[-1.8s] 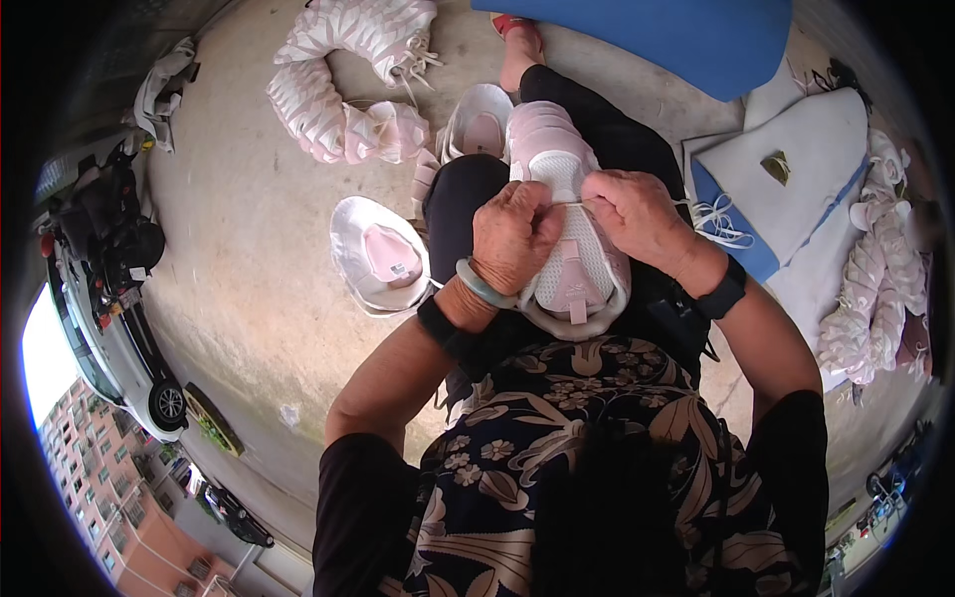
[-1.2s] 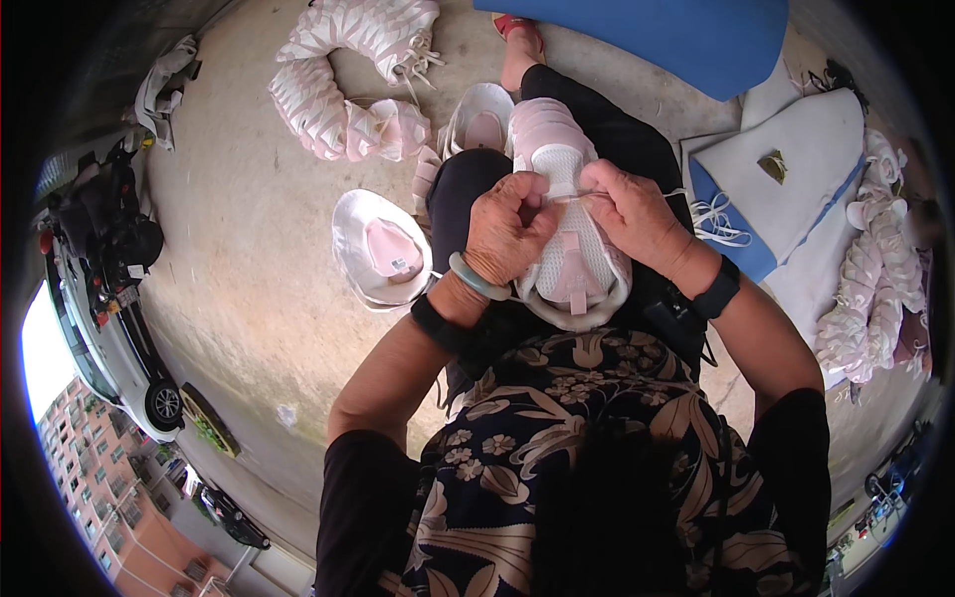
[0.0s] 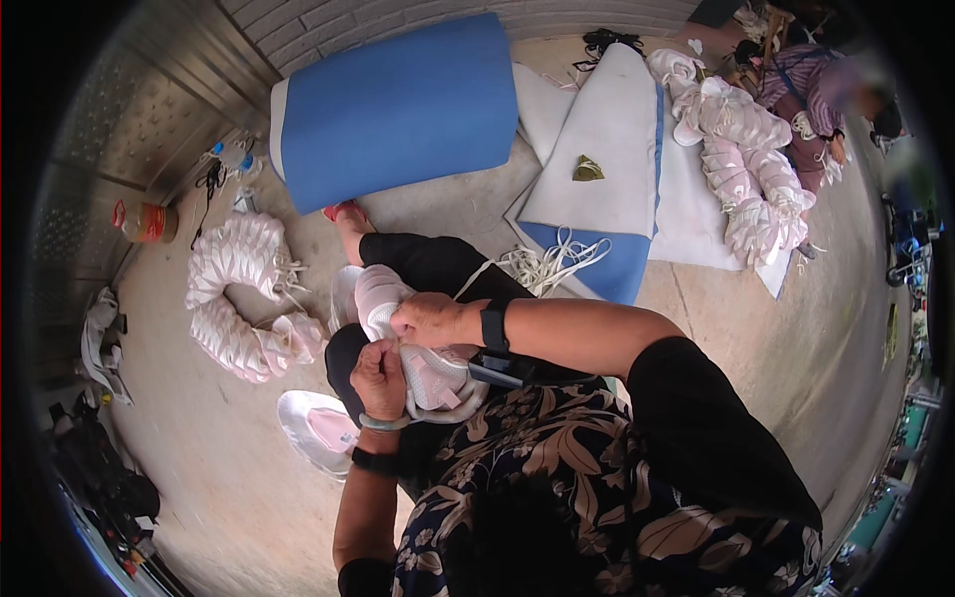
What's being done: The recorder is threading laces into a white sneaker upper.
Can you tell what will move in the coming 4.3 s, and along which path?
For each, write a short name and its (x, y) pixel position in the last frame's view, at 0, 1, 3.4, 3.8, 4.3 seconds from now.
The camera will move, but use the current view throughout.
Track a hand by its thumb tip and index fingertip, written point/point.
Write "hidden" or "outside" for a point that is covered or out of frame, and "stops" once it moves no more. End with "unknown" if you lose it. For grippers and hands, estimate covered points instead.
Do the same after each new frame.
left hand: (392, 348)/(389, 345) (306, 416)/(301, 409) (309, 410)/(318, 423) (391, 375)/(401, 387) (404, 362)/(407, 348)
right hand: (404, 338)/(406, 334) (448, 289)/(438, 284) (499, 258)/(508, 264) (420, 321)/(425, 326) (422, 312)/(419, 314)

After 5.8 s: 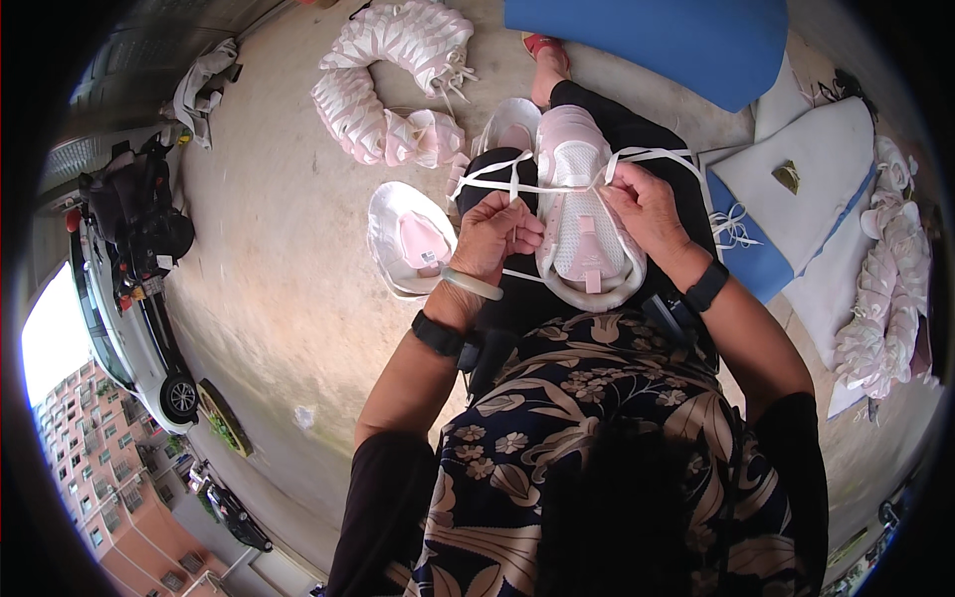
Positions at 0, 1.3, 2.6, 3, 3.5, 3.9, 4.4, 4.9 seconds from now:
white and pink sneaker upper: (582, 210) (585, 205) (581, 202) (589, 200) (590, 190) (597, 193) (589, 192) (586, 202)
white shoelace: (567, 190) (581, 188) (540, 178) (530, 177) (536, 174) (532, 173) (523, 168) (596, 189)
left hand: (513, 196)/(524, 208) (553, 174)/(548, 170) (589, 214)/(565, 178) (586, 213)/(576, 200) (587, 205)/(575, 187) (590, 205)/(586, 195) (582, 196)/(577, 191) (561, 214)/(568, 191)
right hand: (607, 190)/(613, 187) (619, 198)/(622, 196) (606, 181)/(599, 171) (588, 199)/(586, 184) (589, 197)/(595, 190) (588, 196)/(602, 192) (581, 193)/(588, 191) (711, 234)/(725, 242)

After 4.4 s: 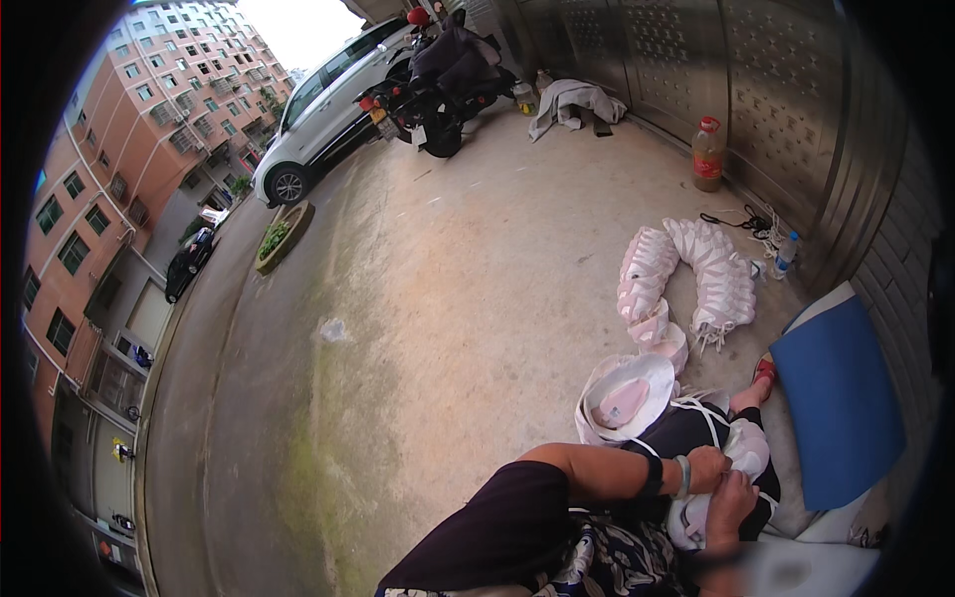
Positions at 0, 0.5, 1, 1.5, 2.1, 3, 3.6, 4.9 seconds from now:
white shoelace: (716, 436) (727, 482) (723, 482) (728, 477) (734, 477) (734, 480) (747, 493) (763, 492)
left hand: (718, 479)/(718, 474) (705, 476)/(717, 470) (719, 456)/(712, 442) (729, 420)/(728, 403) (732, 412)/(724, 428) (734, 457)/(728, 453) (725, 488)/(727, 481) (727, 501)/(730, 495)
right hand: (725, 477)/(728, 479) (744, 557)/(745, 567) outside (736, 518)/(746, 506) (740, 521)/(742, 521) (737, 544)/(752, 531) (725, 507)/(736, 498) (730, 498)/(743, 486)

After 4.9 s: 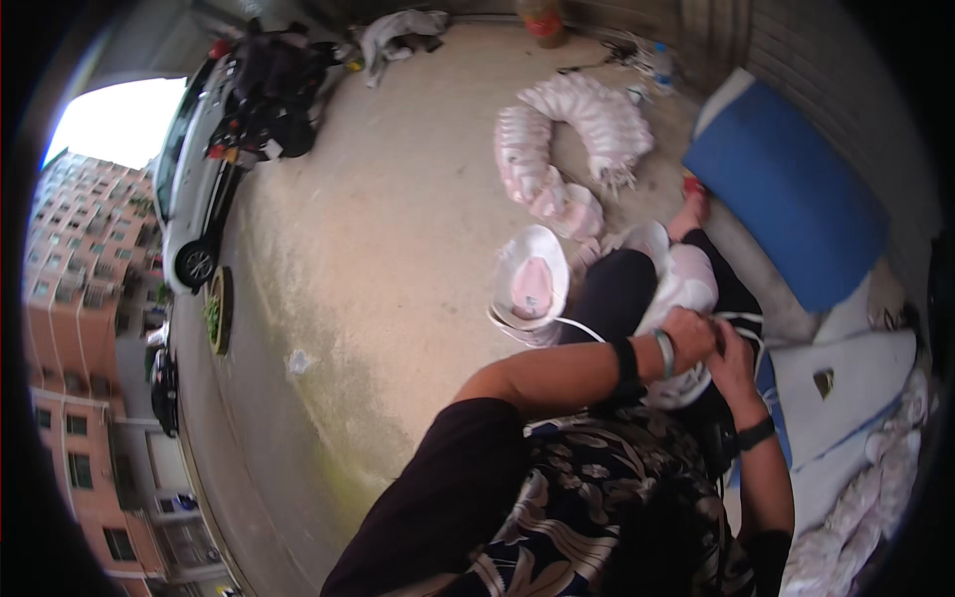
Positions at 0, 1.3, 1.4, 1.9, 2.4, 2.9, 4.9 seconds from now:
white shoelace: (737, 319) (687, 327) (688, 325) (677, 330) (688, 328) (684, 324) (754, 337)
left hand: (701, 342)/(702, 335) (659, 324)/(658, 314) (661, 321)/(657, 317) (585, 338)/(580, 343) (592, 336)/(584, 342) (549, 313)/(555, 305) (435, 17)/(450, 5)
right hand: (700, 340)/(711, 320) (720, 323)/(717, 319) (721, 325)/(721, 322) (713, 332)/(715, 329) (736, 367)/(739, 371) (770, 426)/(769, 419) unknown

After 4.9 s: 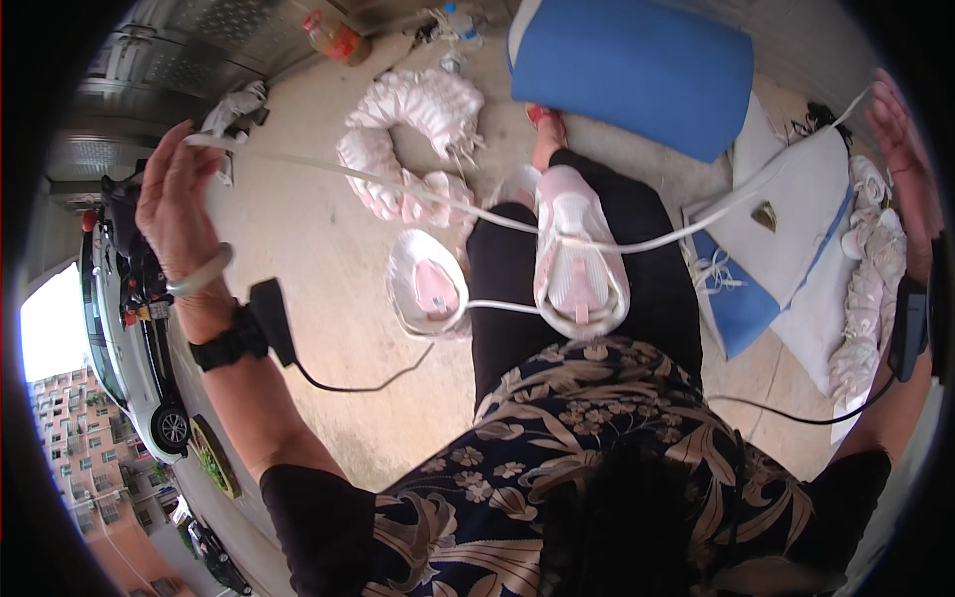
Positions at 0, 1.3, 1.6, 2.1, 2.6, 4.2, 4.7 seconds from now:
white and pink sneaker upper: (576, 254) (576, 254) (578, 262) (573, 260) (578, 274) (564, 263) (561, 260)
white shoelace: (576, 242) (688, 208) (701, 201) (670, 204) (659, 149) (612, 302) (603, 295)
left hand: (185, 148)/(194, 126) (555, 147)/(541, 95) (558, 203)/(555, 174) (537, 226)/(539, 211) (525, 198)/(524, 181) (628, 354)/(617, 359) (627, 360)/(612, 355)

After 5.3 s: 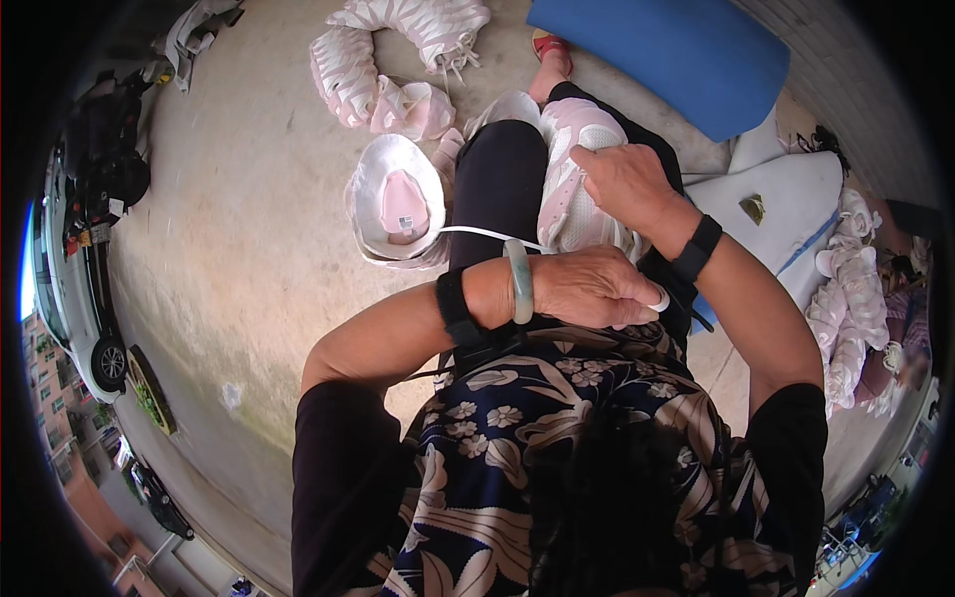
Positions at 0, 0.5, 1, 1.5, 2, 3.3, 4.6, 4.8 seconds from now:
white shoelace: (627, 239) (630, 219) (631, 232) (645, 222) (659, 233) (625, 219) (649, 255) (648, 258)
left hand: (644, 318)/(627, 309) (651, 322)/(623, 302) (657, 326)/(631, 306) (654, 309)/(640, 302) (677, 369)/(660, 356) (674, 363)/(688, 342) (617, 243)/(638, 230) (615, 244)/(632, 236)
right hand: (592, 176)/(589, 165) (624, 170)/(628, 162) (604, 177)/(604, 175) (616, 146)/(621, 155) (587, 150)/(609, 155) (612, 236)/(604, 185) (659, 231)/(647, 227) (653, 238)/(643, 234)

